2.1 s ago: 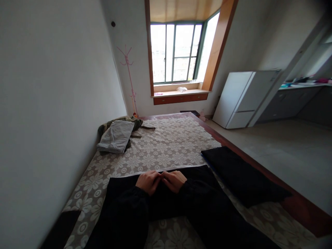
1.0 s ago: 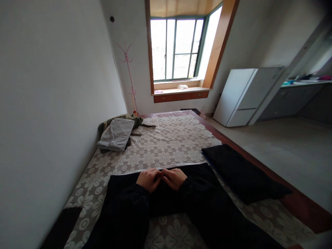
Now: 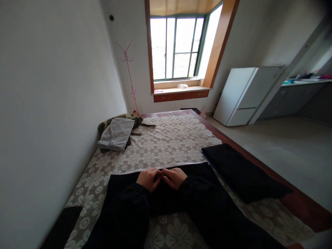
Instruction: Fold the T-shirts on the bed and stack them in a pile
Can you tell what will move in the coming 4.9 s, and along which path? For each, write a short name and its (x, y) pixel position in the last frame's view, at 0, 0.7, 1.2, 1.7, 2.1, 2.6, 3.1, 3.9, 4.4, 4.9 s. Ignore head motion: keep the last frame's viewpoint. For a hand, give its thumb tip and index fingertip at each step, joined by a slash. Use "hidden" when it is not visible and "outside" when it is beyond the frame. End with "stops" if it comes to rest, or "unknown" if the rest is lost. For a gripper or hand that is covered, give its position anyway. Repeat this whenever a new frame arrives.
black T-shirt with white trim: (163, 190) (163, 189) (163, 189) (162, 189) (163, 190) (163, 190) (166, 191) (166, 191) (167, 189) (186, 182)
left hand: (160, 177)/(160, 177) (161, 177)/(160, 178) (161, 178)/(160, 178) (161, 186)/(162, 178) (141, 193)/(138, 176) (122, 195)/(118, 180) (100, 235)/(97, 213) (99, 223)/(94, 208) (118, 204)/(126, 202) (237, 227)/(229, 191)
right hand: (163, 178)/(161, 176) (163, 178)/(161, 176) (163, 178)/(161, 176) (164, 187)/(162, 178) (182, 185)/(181, 169) (194, 181)/(193, 167) (177, 239)/(167, 222) outside/(107, 228) outside/(115, 232) (222, 174)/(200, 175)

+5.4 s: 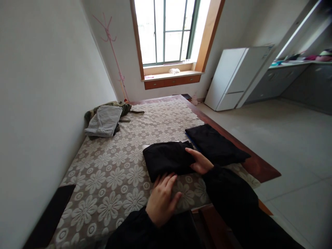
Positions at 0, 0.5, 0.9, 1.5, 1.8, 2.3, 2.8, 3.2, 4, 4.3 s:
left hand: (180, 194)/(180, 177) (176, 185)/(169, 176) (180, 186)/(170, 176) (180, 188)/(171, 176) (180, 188)/(171, 176) (165, 189)/(161, 180) (163, 200)/(160, 183) (170, 187)/(165, 166) (168, 189)/(162, 169) (169, 189)/(163, 169)
right hand: (184, 150)/(181, 150) (189, 159)/(179, 141) (191, 161)/(181, 142) (194, 161)/(185, 142) (194, 161)/(185, 142) (186, 165)/(179, 146) (188, 165)/(181, 146) (188, 164)/(181, 145) (144, 164)/(140, 152) (144, 163)/(141, 152)

